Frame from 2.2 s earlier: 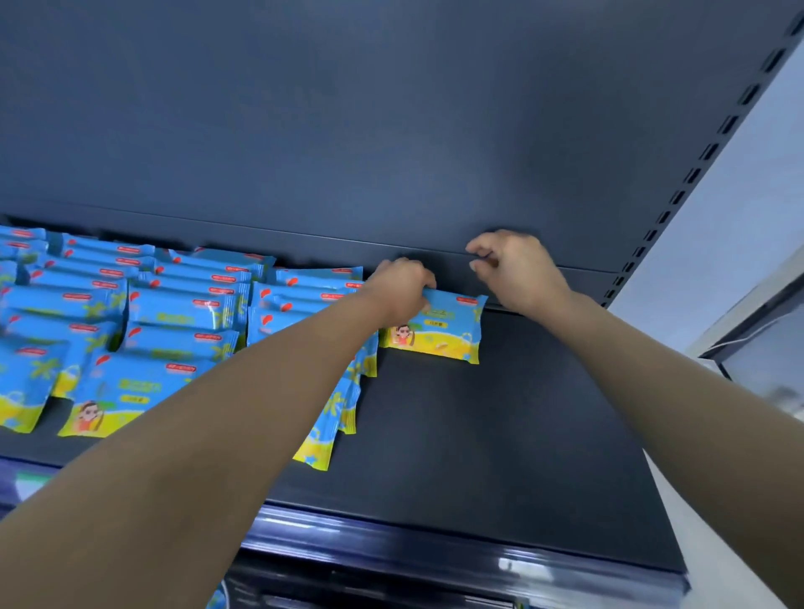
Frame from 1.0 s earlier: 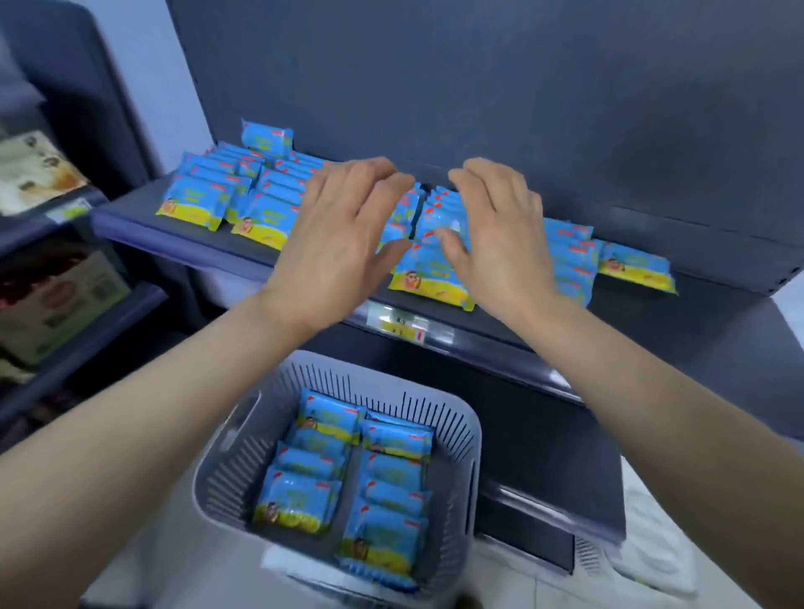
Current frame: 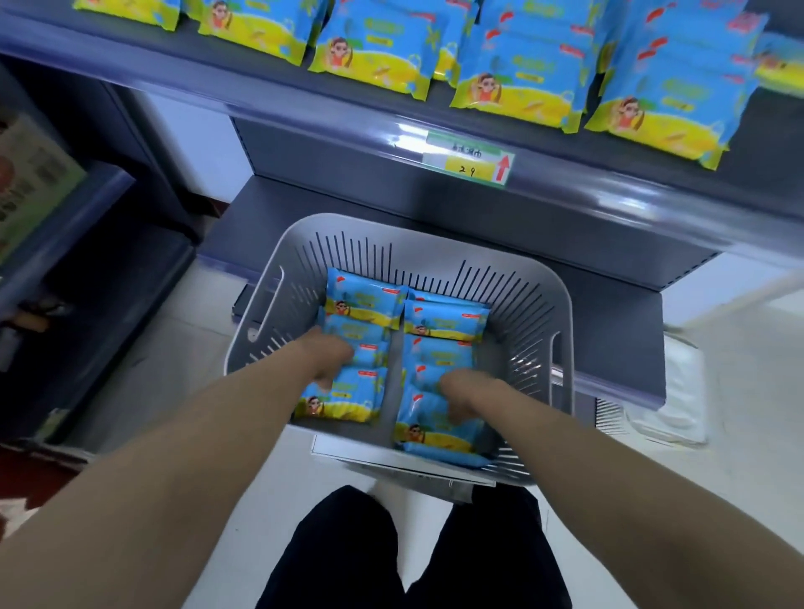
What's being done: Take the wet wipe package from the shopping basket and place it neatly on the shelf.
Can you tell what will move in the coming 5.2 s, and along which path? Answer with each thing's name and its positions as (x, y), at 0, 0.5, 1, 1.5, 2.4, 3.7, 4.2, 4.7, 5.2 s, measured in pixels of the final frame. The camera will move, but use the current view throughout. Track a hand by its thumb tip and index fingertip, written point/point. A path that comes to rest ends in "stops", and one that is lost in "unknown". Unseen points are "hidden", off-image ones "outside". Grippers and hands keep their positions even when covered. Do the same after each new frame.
blue and yellow wet wipe pack: (352, 357) (364, 347) (621, 139) outside (772, 113) (792, 91) stops
blue and yellow wet wipe pack: (437, 418) (472, 324) outside outside outside stops
blue and yellow wet wipe pack: (342, 393) (342, 393) (342, 393) (342, 393) (342, 393) (342, 393) (342, 393) (346, 368) (449, 265)
blue and yellow wet wipe pack: (445, 320) (445, 320) (445, 320) (445, 320) (445, 320) (445, 320) (445, 320) (436, 324) (512, 196)
left hand: (324, 382)/(341, 356) (359, 331)/(362, 321) (647, 101)/(638, 89) outside outside (397, 273)/(405, 230) (354, 334)/(362, 300) (334, 363)/(348, 336) (442, 261)/(446, 233)
right hand: (454, 419)/(454, 399) (491, 307)/(473, 297) outside outside outside (465, 267)/(455, 246) (464, 325)/(451, 300) (469, 326)/(455, 301) (571, 179)/(548, 154)

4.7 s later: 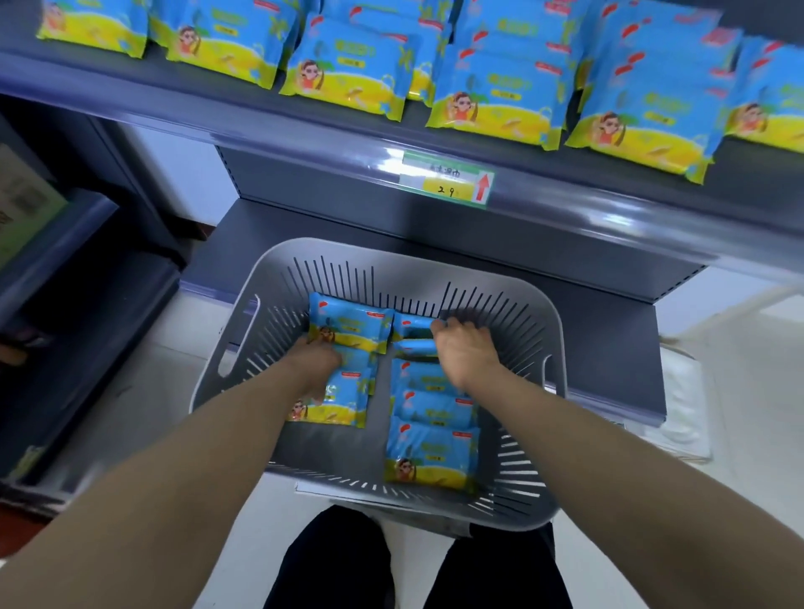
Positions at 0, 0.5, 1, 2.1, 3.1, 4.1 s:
blue and yellow wet wipe pack: (332, 397) (427, 293) (763, 137) (754, 150) (782, 128) (782, 128)
blue and yellow wet wipe pack: (425, 348) (492, 217) outside outside outside outside
left hand: (319, 393)/(334, 362) (422, 287)/(426, 257) (801, 117)/(798, 71) outside/(802, 79) outside (344, 324)/(348, 290)
right hand: (459, 349)/(443, 324) (553, 197)/(528, 172) outside outside (585, 33)/outside (448, 350)/(439, 316)

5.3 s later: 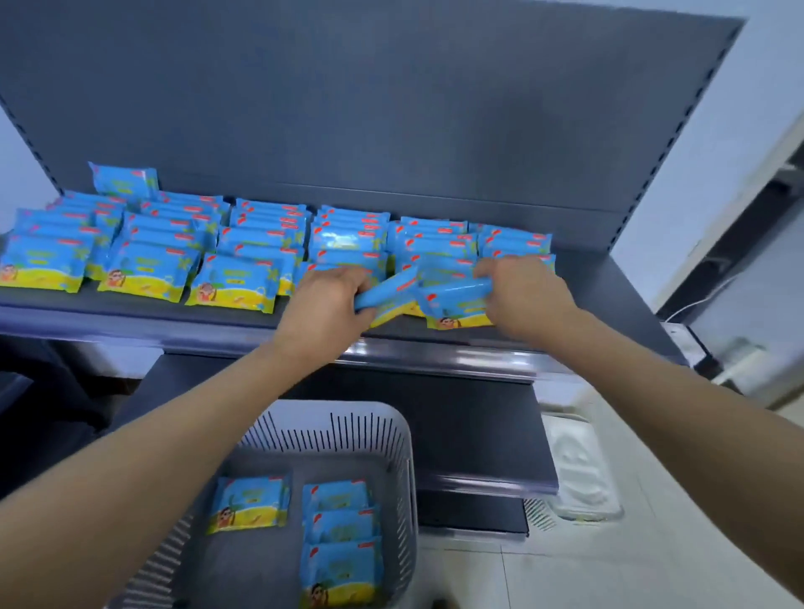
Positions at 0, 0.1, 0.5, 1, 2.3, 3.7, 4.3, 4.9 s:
blue and yellow wet wipe pack: (388, 296) (428, 273) (502, 290) (527, 306) (528, 299) stops
blue and yellow wet wipe pack: (457, 303) (504, 285) (545, 300) (528, 270) (526, 280) stops
blue and yellow wet wipe pack: (249, 504) (249, 504) (249, 504) (249, 504) (249, 504) (265, 498) (289, 363) (329, 306)
blue and yellow wet wipe pack: (335, 496) (335, 496) (335, 496) (335, 496) (335, 496) (332, 489) (354, 327) (432, 287)
left hand: (367, 308)/(358, 299) (404, 281)/(396, 272) (483, 289)/(475, 279) (526, 297)/(520, 280) (297, 366)/(296, 331) (246, 493)/(249, 472) (269, 363)/(265, 338) (317, 298)/(309, 276)
right hand: (498, 291)/(475, 271) (537, 273)/(517, 255) (547, 298)/(543, 271) (540, 270)/(543, 243) (348, 350)/(339, 319) (340, 484)/(339, 472) (371, 316)/(354, 298) (437, 279)/(411, 256)

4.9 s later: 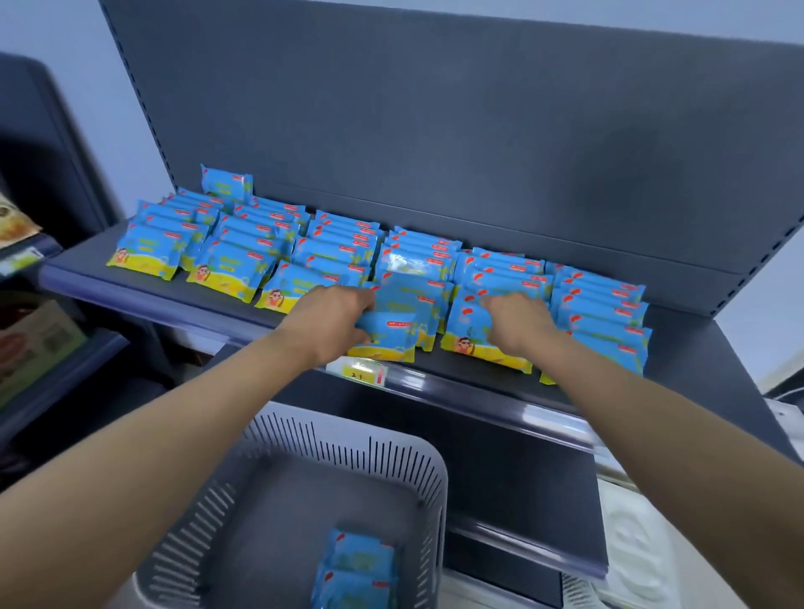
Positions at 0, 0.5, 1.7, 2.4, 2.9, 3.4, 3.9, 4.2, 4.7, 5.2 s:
blue and yellow wet wipe pack: (382, 335) (397, 320) stops
blue and yellow wet wipe pack: (492, 329) (485, 312) (490, 319) (490, 319) (490, 319) (490, 319) (490, 319) (490, 319) hidden hidden
blue and yellow wet wipe pack: (361, 554) (361, 554) (361, 554) (361, 554) (361, 554) (363, 570) (370, 528) (374, 415) (483, 334) (491, 325)
blue and yellow wet wipe pack: (354, 591) (354, 591) (354, 591) (354, 591) (351, 608) (289, 562) (278, 533) (290, 457) (350, 364) (378, 346)
left hand: (371, 329)/(367, 304) (386, 312)/(384, 289) (297, 334)/(308, 306) (328, 568)/(343, 530) (327, 603)/(332, 577) (276, 551)/(284, 532) (264, 518)/(271, 506) (270, 435)/(277, 427) (325, 351)/(321, 336) (355, 333)/(355, 320)
right hand: (499, 323)/(475, 294) (498, 313)/(486, 278) (361, 360)/(363, 335) (385, 544)/(388, 515) (396, 546)/(395, 526) (362, 591)/(374, 531) (380, 513)/(371, 497) (399, 401)/(383, 387) (509, 327)/(493, 306) (514, 318)/(520, 286)

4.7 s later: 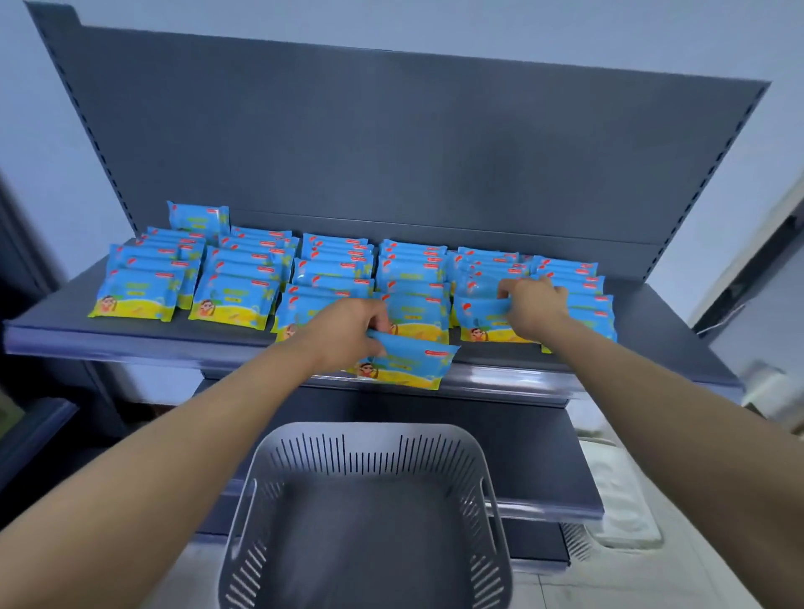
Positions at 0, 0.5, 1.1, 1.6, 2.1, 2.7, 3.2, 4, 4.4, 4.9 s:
blue and yellow wet wipe pack: (494, 319) (491, 313) (510, 316) (510, 316) (510, 316) (510, 316) hidden hidden hidden hidden
blue and yellow wet wipe pack: (404, 360) (423, 340) (390, 345) (204, 306) (225, 304) (230, 316) stops
row of blue and yellow wet wipe packs: (155, 269) (155, 269) (155, 269) (155, 269) (155, 269) (155, 269) (167, 268) (197, 272) (202, 263) (206, 265)
left hand: (381, 353)/(378, 339) (399, 333)/(399, 321) (362, 341)/(361, 329) (186, 303)/(177, 290) (209, 291)/(211, 277) (145, 253)/(143, 214) (116, 269)/(118, 223) (139, 274)/(143, 230) (140, 260)/(137, 223) (144, 265)/(151, 214)
right hand: (521, 307)/(501, 293) (515, 302)/(513, 275) (451, 296)/(447, 271) (282, 281)/(281, 253) (251, 285)/(257, 262) (213, 250)/(216, 219) (164, 233)/(168, 204) (164, 229)/(197, 207) (192, 216)/(222, 202) (182, 226)/(197, 233)

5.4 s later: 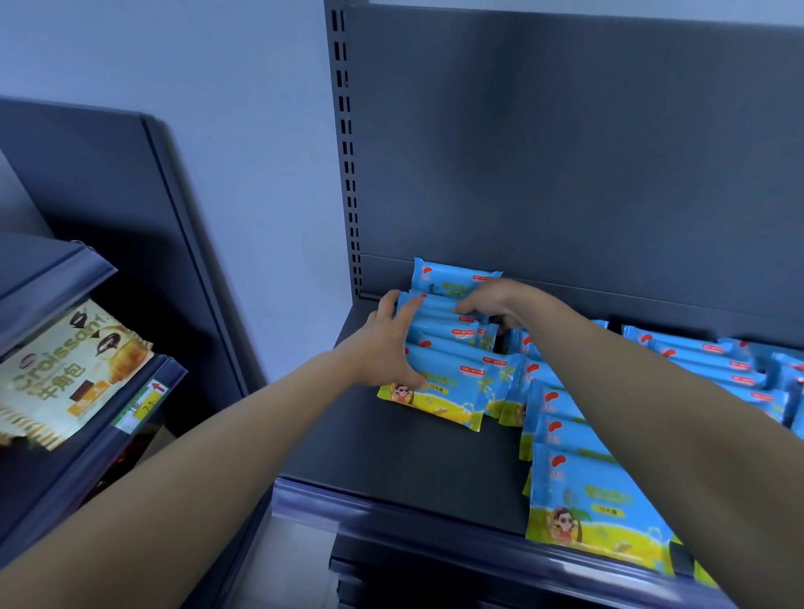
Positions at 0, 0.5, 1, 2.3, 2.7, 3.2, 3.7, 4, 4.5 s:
row of blue and yellow wet wipe packs: (448, 348) (447, 347) (449, 324) (452, 321) (451, 321) (450, 321) (450, 322) (451, 320) (444, 324)
left hand: (426, 384)/(423, 292) (429, 384)/(415, 300) (429, 353)/(413, 289) (441, 357)/(416, 285) (438, 353)/(408, 280) (435, 354)/(402, 278) (437, 358)/(405, 283) (481, 335)/(469, 279) (574, 512)/(583, 393)
right hand: (452, 310)/(464, 308) (462, 314)/(465, 306) (486, 292)/(493, 289) (474, 270)/(476, 279) (486, 267)/(481, 273) (482, 274)/(481, 286) (498, 274)/(494, 283) (538, 293)/(542, 272) (587, 365)/(587, 319)

